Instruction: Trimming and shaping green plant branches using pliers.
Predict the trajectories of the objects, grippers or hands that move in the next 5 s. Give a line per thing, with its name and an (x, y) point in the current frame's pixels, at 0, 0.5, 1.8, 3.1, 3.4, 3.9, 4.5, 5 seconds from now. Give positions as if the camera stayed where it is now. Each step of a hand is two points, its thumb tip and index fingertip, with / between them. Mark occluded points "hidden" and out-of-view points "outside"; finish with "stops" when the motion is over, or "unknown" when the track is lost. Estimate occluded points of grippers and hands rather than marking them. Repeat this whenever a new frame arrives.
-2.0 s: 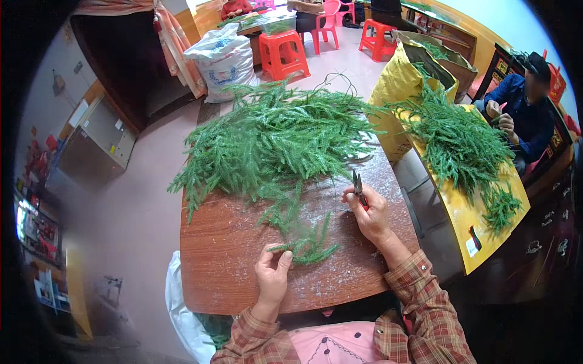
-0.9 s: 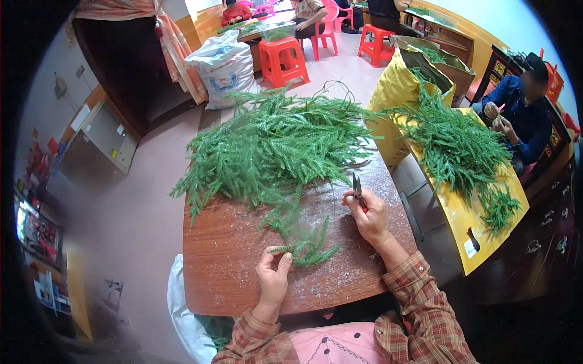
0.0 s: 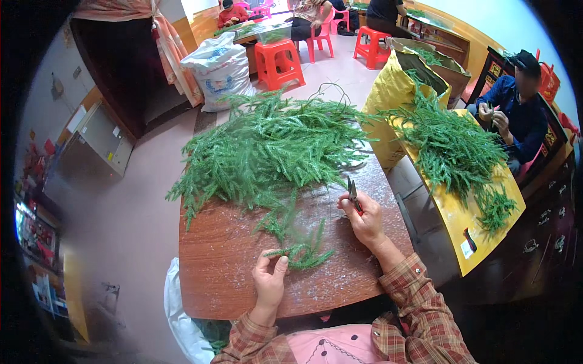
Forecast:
red-handled pliers: (353, 195) (354, 194) (354, 197) (325, 203) (322, 206) (323, 204) (343, 203) (319, 256)
small green sprig: (303, 255) (303, 254) (302, 256) (283, 251) (287, 250) (275, 249) (275, 257) (272, 255)
left hand: (286, 257)/(284, 254) (286, 256)/(284, 254) (285, 259)/(283, 256) (265, 251)/(267, 251) (270, 251)/(271, 252) (252, 248)/(254, 250) (264, 270)/(263, 262) (279, 277)/(267, 273)
right hand: (343, 200)/(343, 197) (344, 200)/(343, 197) (344, 202)/(344, 199) (323, 210)/(327, 203) (320, 214)/(325, 206) (322, 211)/(326, 203) (340, 205)/(333, 197) (321, 261)/(318, 252)

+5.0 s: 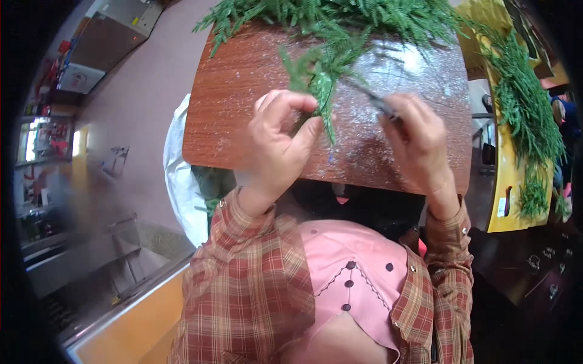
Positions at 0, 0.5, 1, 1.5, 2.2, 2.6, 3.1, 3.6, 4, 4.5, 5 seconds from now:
red-handled pliers: (384, 106) (333, 111) (344, 110) (365, 109) (381, 121) (385, 130) (372, 126) (370, 117) (363, 113) (375, 107) (391, 93)
small green sprig: (321, 84) (301, 90) (323, 90) (346, 85) (369, 101) (369, 107) (361, 107) (359, 103) (356, 98) (349, 89) (354, 88)
left hand: (320, 117)/(306, 105) (297, 120)/(296, 112) (308, 106)/(308, 95) (332, 116)/(333, 106) (350, 125)/(353, 115) (362, 135)/(359, 123) (359, 132)/(353, 120) (354, 122)/(350, 116) (348, 121)/(344, 114) (337, 99)/(334, 89) (354, 117)/(358, 111)
right hand: (384, 115)/(388, 100) (355, 128)/(359, 118) (365, 129)/(368, 118) (383, 129)/(389, 121) (394, 134)/(400, 129) (389, 139)/(392, 118) (374, 139)/(381, 125) (373, 126)/(382, 122) (370, 123)/(378, 116) (376, 120)/(384, 105) (378, 101)/(385, 97)

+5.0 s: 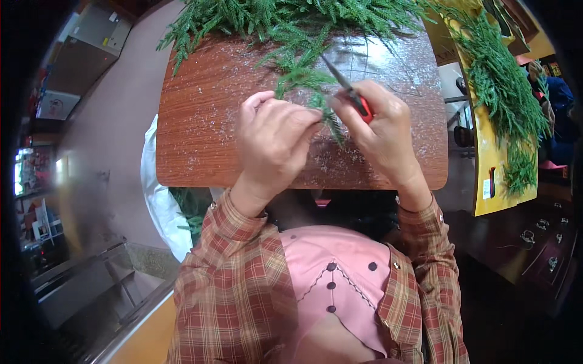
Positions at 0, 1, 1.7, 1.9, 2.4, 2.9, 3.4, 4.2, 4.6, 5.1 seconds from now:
red-handled pliers: (352, 92) (475, 148) (485, 122) (488, 129) (481, 134) (459, 125) (440, 114) (519, 166) (517, 168) (528, 189)
small green sprig: (312, 93) (213, 107) (147, 191) hidden hidden hidden hidden hidden hidden hidden
bunch of short green sprigs: (520, 170) (520, 170) (520, 170) (520, 170) (520, 170) (520, 170) (520, 170) (510, 163) (512, 167) (524, 179)
left hand: (316, 123)/(318, 116) (205, 118)/(199, 106) (153, 196)/(149, 195) (198, 190)/(198, 189) (190, 174)/(184, 168) (176, 167)/(170, 161) (168, 167)/(162, 163) (160, 167)/(155, 166) (158, 172)/(154, 172) (150, 175)/(146, 175)
right hand: (338, 103)/(347, 98) (469, 149)/(471, 150) (477, 123)/(479, 121) (481, 125)/(482, 125) (472, 126)/(474, 125) (457, 132)/(461, 130) (443, 127)/(449, 125) (510, 161)/(526, 165) (506, 170)/(517, 173) (524, 185)/(526, 187)

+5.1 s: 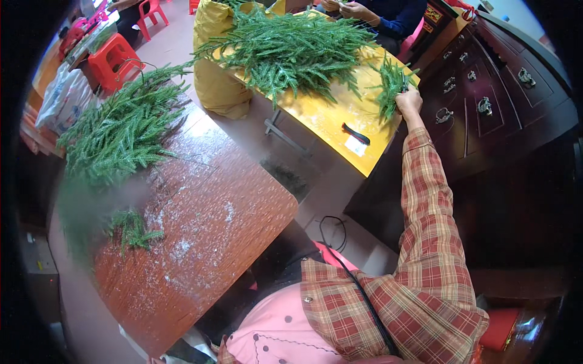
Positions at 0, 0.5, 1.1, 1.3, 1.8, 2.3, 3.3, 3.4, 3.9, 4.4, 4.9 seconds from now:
red-handled pliers: (404, 88) (356, 112) (221, 192) (170, 228) (195, 197) (204, 224) (243, 194) (243, 193) (212, 221) (179, 252) (187, 241)
bunch of short green sprigs: (393, 86) (415, 60) (170, 149) (138, 247) (150, 241) (159, 261) (165, 232) stops
green sprig with long shoots: hidden hidden hidden hidden hidden hidden hidden hidden (129, 282) (161, 263) (168, 266)
left hand: (149, 357)/(147, 359) (142, 356)/(135, 359) (148, 361)/(139, 362) (151, 359)/(144, 361) (125, 245)/(105, 236) (170, 288)/(155, 279) (162, 292)/(136, 283) (177, 277)/(157, 261) (124, 289)/(116, 286) (167, 276)/(167, 273) (157, 281)/(168, 273)
right hand: (397, 91)/(401, 89) (417, 70)/(422, 68) (192, 150)/(175, 118) (180, 233)/(141, 226) (199, 204)/(189, 193) (210, 230)/(195, 219) (232, 203)/(224, 198) (233, 203)/(226, 200) (201, 235)/(195, 228) (193, 255)/(179, 244) (200, 245)/(183, 241)

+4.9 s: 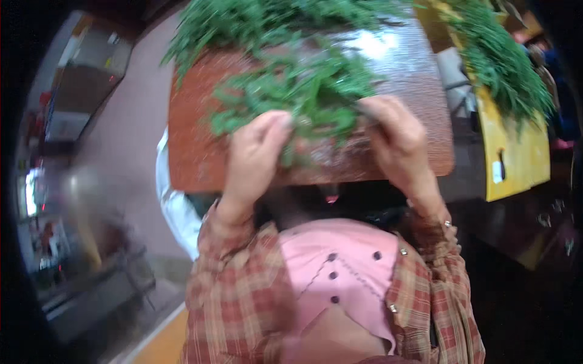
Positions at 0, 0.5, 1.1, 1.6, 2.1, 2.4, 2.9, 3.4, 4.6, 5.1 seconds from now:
red-handled pliers: (363, 108) (358, 124) (329, 139) (331, 137) (332, 130) (333, 135) (344, 132) (378, 97) (492, 120) (476, 103)
green sprig with long shoots: (310, 114) (293, 108) (309, 118) (316, 117) (309, 114) (311, 115) (308, 113) (314, 118) (199, 137) (199, 222)
left hand: (285, 118)/(298, 122) (295, 141)/(284, 130) (310, 154)/(304, 147) (313, 153)/(304, 151) (314, 144)/(305, 141) (313, 147)/(305, 142) (313, 147)/(304, 140) (315, 149)/(305, 140) (140, 148)/(155, 147) (175, 208)/(184, 210)
right hand: (367, 123)/(362, 105) (360, 131)/(352, 111) (340, 148)/(331, 124) (331, 144)/(340, 139) (336, 144)/(340, 128) (334, 145)/(343, 135) (344, 148)/(352, 130) (350, 112)/(342, 103) (483, 114)/(487, 115) (462, 101)/(460, 95)

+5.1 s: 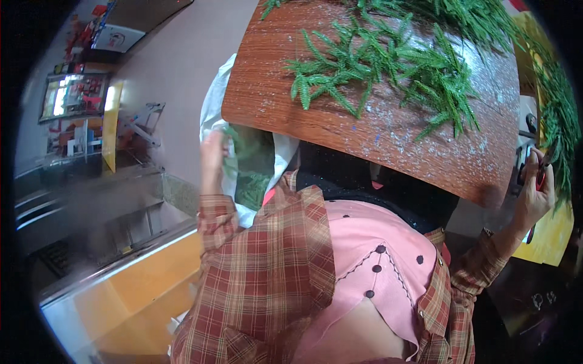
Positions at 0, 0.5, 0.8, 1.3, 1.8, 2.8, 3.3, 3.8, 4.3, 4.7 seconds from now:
red-handled pliers: (542, 167) (533, 165) (501, 154) (431, 126) (406, 125) (402, 113) (401, 115) (402, 120) (409, 118) (460, 147)
branched green sprig: (326, 77) (326, 77) (308, 70) (374, 82) (381, 91) (380, 82) (382, 81) (385, 87) (388, 81) (373, 81)
left hand: (217, 132)/(226, 137) (302, 62)/(291, 80) (292, 63)/(288, 65) (359, 103)/(349, 90) (387, 129)/(388, 119) (391, 115)/(390, 110) (390, 118)/(391, 112) (394, 123)/(395, 117) (395, 116)/(396, 111) (354, 79)/(348, 77)
right hand: (533, 157)/(532, 151) (521, 156)/(522, 147) (486, 145)/(490, 139) (421, 132)/(432, 115) (409, 138)/(414, 114) (406, 126)/(414, 109) (403, 125)/(414, 124) (403, 131)/(411, 116) (406, 126)/(419, 123) (441, 143)/(455, 120)

